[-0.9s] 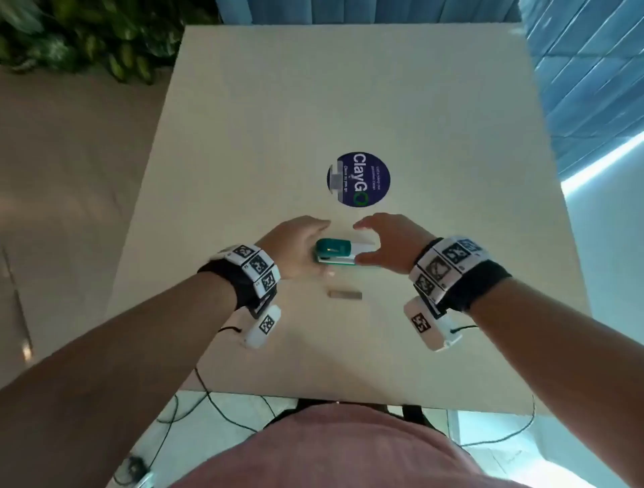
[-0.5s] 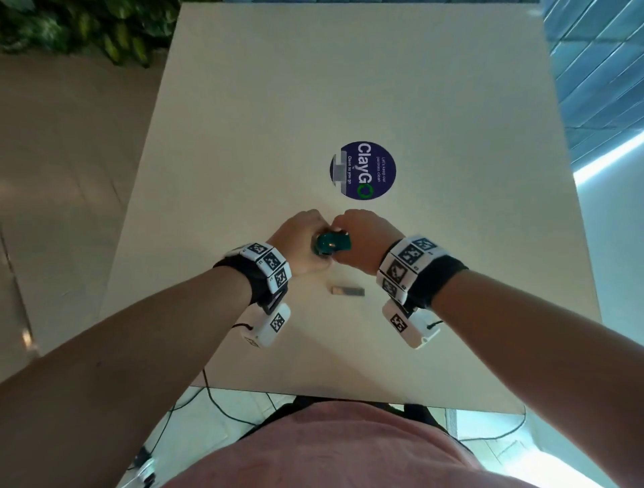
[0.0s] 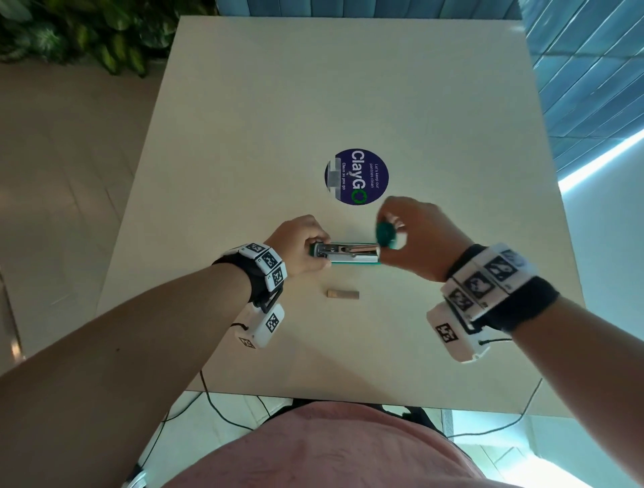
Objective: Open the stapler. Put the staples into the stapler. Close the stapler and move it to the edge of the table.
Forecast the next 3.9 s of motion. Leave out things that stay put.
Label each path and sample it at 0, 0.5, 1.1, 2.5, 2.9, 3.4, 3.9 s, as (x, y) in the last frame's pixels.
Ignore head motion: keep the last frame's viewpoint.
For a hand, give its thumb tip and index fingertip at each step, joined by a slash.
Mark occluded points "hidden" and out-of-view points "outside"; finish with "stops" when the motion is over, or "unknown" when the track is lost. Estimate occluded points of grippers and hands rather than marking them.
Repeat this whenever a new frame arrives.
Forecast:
teal and white stapler: (353, 252) (377, 253) (377, 252) (383, 252) (383, 252) (380, 253) (357, 252)
strip of metal staples: (343, 294) (343, 294) (343, 294) (339, 246) (338, 248) stops
left hand: (329, 266)/(329, 247) (326, 265)/(330, 245) (353, 309)/(353, 287) (346, 250)/(347, 248) (348, 256)/(345, 251) (321, 264)/(327, 245) (322, 263)/(327, 243)
right hand: (383, 254)/(381, 235) (430, 262)/(428, 250) (428, 263)/(424, 250) (427, 261)/(423, 248) (429, 261)/(424, 248) (429, 262)/(427, 248) (390, 248)/(390, 226)

